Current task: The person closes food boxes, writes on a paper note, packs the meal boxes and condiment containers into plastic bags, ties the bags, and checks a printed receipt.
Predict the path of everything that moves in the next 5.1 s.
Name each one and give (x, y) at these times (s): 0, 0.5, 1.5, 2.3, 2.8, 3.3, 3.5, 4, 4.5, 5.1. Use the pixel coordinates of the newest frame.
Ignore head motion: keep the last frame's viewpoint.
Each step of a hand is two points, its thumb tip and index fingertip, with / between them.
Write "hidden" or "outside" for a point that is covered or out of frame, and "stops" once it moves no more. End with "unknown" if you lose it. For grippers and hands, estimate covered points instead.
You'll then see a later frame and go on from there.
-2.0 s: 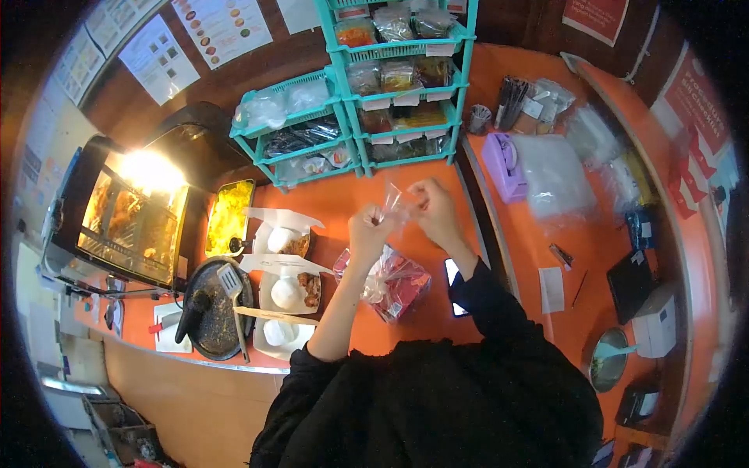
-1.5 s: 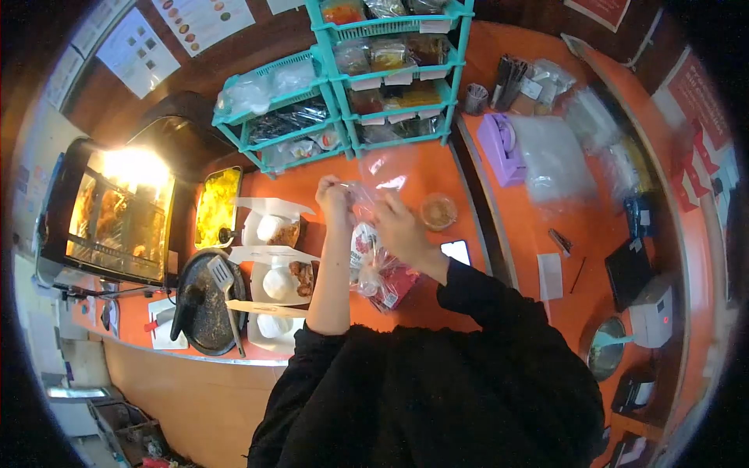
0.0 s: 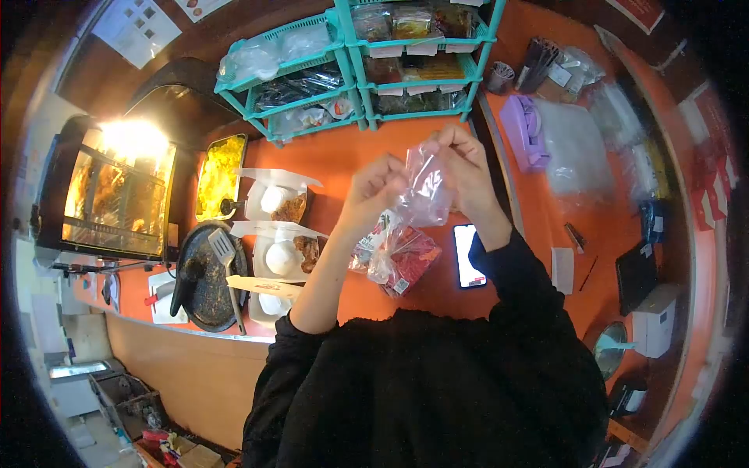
small clear plastic bag: (426, 187) (442, 218) (403, 226) (408, 159) (396, 164) (403, 164) (402, 163) (402, 157) (401, 161) (399, 154)
plastic cup of yellowish drink: hidden hidden hidden (449, 145) (402, 158) stops
left hand: (386, 186)/(401, 177) (389, 182)/(388, 193) (330, 167)/(355, 186) (385, 188)/(394, 184) (392, 174)/(391, 164) (388, 163)/(389, 153) (383, 148)/(380, 146) (386, 143)/(385, 142) (390, 161)/(394, 155) (372, 144)/(376, 146)
right hand: (431, 146)/(436, 154) (453, 149)/(450, 150) (461, 184)/(438, 178) (439, 160)/(451, 130) (398, 169)/(403, 142) (417, 173)/(419, 166) (429, 175)/(428, 170) (425, 150)/(426, 149) (417, 157)/(418, 153) (427, 142)/(427, 137)

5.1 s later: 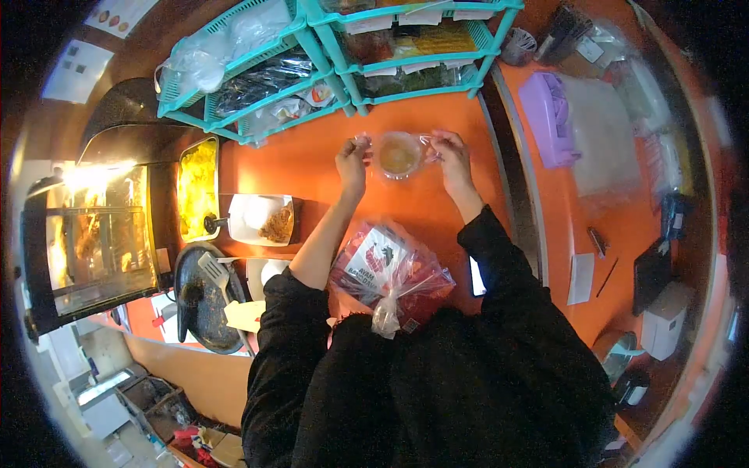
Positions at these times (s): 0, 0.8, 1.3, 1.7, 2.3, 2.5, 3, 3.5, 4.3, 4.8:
small clear plastic bag: (398, 156) (404, 148) (423, 167) (427, 158) (414, 193) (414, 183) (413, 180) (416, 180) (414, 165) (418, 170)
plastic cup of yellowish drink: (398, 156) (406, 152) (427, 174) (427, 164) (413, 195) (414, 188) (412, 187) (415, 182) (415, 169) (416, 174)
left hand: (363, 142)/(368, 144) (348, 128)/(350, 117) (406, 137)/(397, 118) (418, 140)/(422, 139) (428, 179)/(427, 157) (426, 154)/(424, 163) (412, 135)/(422, 146) (415, 161)/(418, 152) (397, 179)/(395, 170) (412, 159)/(411, 154)
right hand: (434, 140)/(433, 132) (429, 99)/(423, 88) (416, 153)/(420, 141) (427, 132)/(425, 127) (403, 157)/(400, 152) (418, 138)/(410, 135) (421, 149)/(424, 145) (419, 160)/(424, 150) (437, 144)/(438, 140) (422, 150)/(421, 148)

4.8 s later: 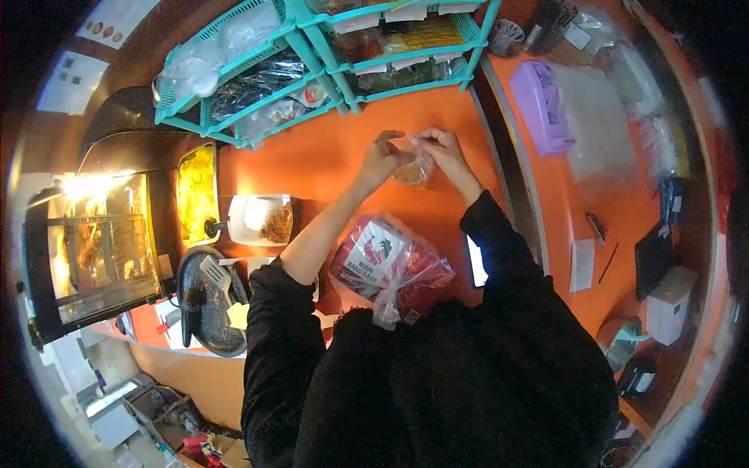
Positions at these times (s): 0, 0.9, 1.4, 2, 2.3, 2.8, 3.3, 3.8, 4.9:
small clear plastic bag: (412, 163) (413, 152) (397, 176) (289, 241) (289, 329) (360, 334) (378, 329) (375, 335) (349, 333)
plastic cup of yellowish drink: (411, 167) (413, 153) (398, 179) (294, 240) (294, 328) (359, 334) (381, 333) (377, 339) (346, 336)
left hand: (405, 152)/(405, 148) (384, 160)/(376, 158) (381, 163)/(373, 151) (250, 250)/(258, 244) (241, 358)/(241, 330) (383, 334)/(366, 313) (370, 315)/(370, 301) (362, 319)/(369, 308) (366, 326)/(371, 320)
right hand: (415, 143)/(414, 141) (444, 138)/(448, 142) (374, 167)/(384, 160) (517, 23)/(521, 25) (496, 24)/(500, 23) (506, 14)/(511, 11) (516, 7)/(522, 4) (551, 7)/(563, 5) (393, 304)/(410, 299)

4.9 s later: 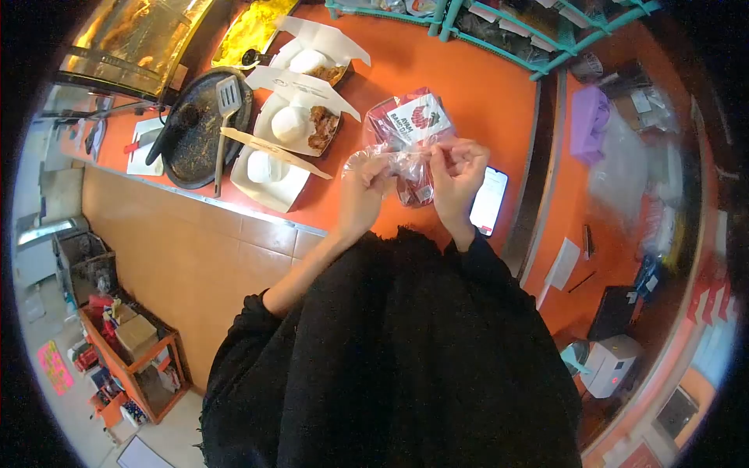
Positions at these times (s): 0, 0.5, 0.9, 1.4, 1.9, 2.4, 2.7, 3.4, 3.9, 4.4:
small clear plastic bag: (365, 166) (355, 161) (358, 154) (358, 166) (355, 151) (357, 150) (355, 150) hidden hidden hidden
left hand: (387, 168)/(397, 163) (375, 166)/(377, 152) (382, 162)/(379, 157) (383, 160)/(368, 152) (386, 164)/(386, 153) stops
right hand: (435, 150)/(457, 149) (427, 154)/(450, 151) (412, 152)/(436, 139) (395, 162)/(399, 154) (396, 159)/(426, 132) (401, 162)/(422, 134) (395, 163)/(416, 136) (398, 162)/(418, 136) (399, 162)/(415, 141) (399, 162)/(422, 141)

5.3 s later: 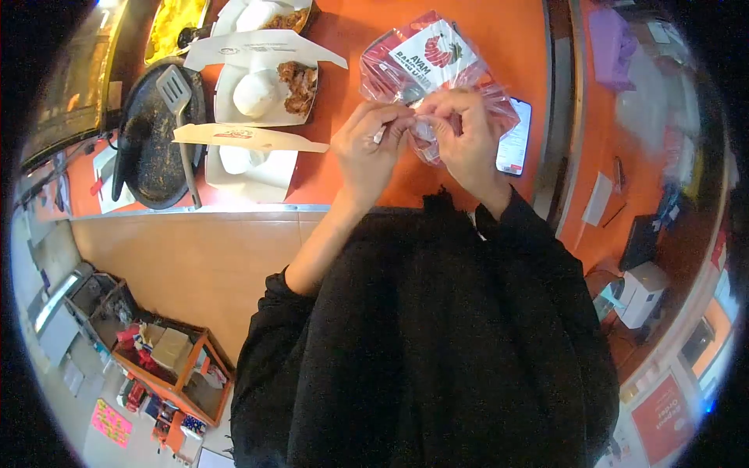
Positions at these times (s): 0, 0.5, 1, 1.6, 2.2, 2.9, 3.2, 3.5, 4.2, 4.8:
small clear plastic bag: hidden hidden (414, 148) (407, 155) (399, 156) (399, 158) (402, 161) (408, 164) (421, 170) (414, 168)
white handwritten paper note: (598, 199) (598, 199) (595, 203) (472, 144) (436, 141) (449, 153) (448, 155) (443, 162) (459, 157) (452, 152)
small metal stapler: (618, 173) (618, 173) (618, 173) (618, 173) (584, 147) (460, 86) (457, 78) (460, 87) (431, 87) (428, 85)
left hand: (410, 119)/(404, 112) (409, 130)/(403, 123) (412, 112)/(408, 94) (431, 110)/(432, 92) (432, 124)/(417, 106) (434, 126)/(415, 113) (433, 120)/(416, 115) (435, 123)/(415, 128) (436, 120)/(420, 130) (424, 120)/(417, 120)
right hand: (430, 113)/(436, 103) (450, 98)/(456, 93) (615, 187)/(627, 171) (511, 177)/(513, 124) (621, 156)/(627, 153) (460, 115)/(464, 78) (457, 111)/(453, 71) (439, 146)/(443, 105) (429, 136)/(423, 86) (424, 134)/(418, 80)

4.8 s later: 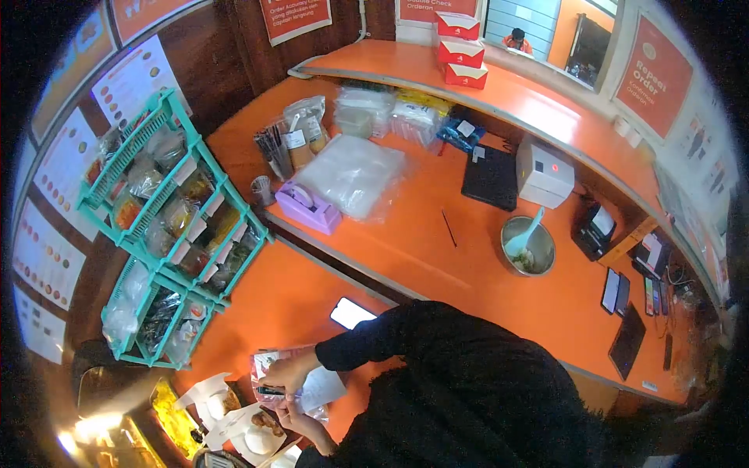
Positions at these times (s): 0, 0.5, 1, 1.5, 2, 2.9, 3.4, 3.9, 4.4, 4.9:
small clear plastic bag: (316, 412) (311, 415) (307, 418) (293, 419) (280, 420) (464, 284) (496, 256) (521, 232) stops
plastic cup of yellowish drink: (306, 416) (306, 416) (306, 416) (294, 419) (280, 422) (470, 285) hidden hidden hidden hidden
tied plastic bag of red meal boxes: (289, 377) (289, 377) (289, 377) (289, 377) (286, 381) (494, 264) (528, 254) (541, 255) stops
white handwritten paper note: (322, 387) (323, 392) (314, 394) (314, 394) (302, 409) (491, 296) (511, 269) (526, 260) stops
small metal stapler: (272, 390) (274, 392) (369, 247) (409, 237) (409, 237) (409, 237) (409, 237) (409, 237) hidden hidden
metal bowl with teal spoon: (528, 246) (528, 246) (528, 246) (528, 246) (528, 246) (528, 246) (560, 273) (574, 277) stops
left hand: (290, 398)/(290, 399) (291, 391)/(282, 393) (287, 416)/(275, 410) (294, 398)/(284, 392) (284, 379)/(276, 371) (477, 266)/(470, 255) (509, 237)/(501, 228) (524, 201)/(515, 180) (554, 180)/(541, 169) (546, 183)/(540, 172)
right hand: (293, 403)/(269, 391) (293, 401)/(267, 385) (367, 260)/(366, 250) (298, 348)/(297, 344) (305, 373)/(301, 373) (538, 260)/(539, 245) (585, 272)/(589, 259) (572, 197)/(572, 193) (571, 159)/(571, 151) (585, 174)/(585, 171)

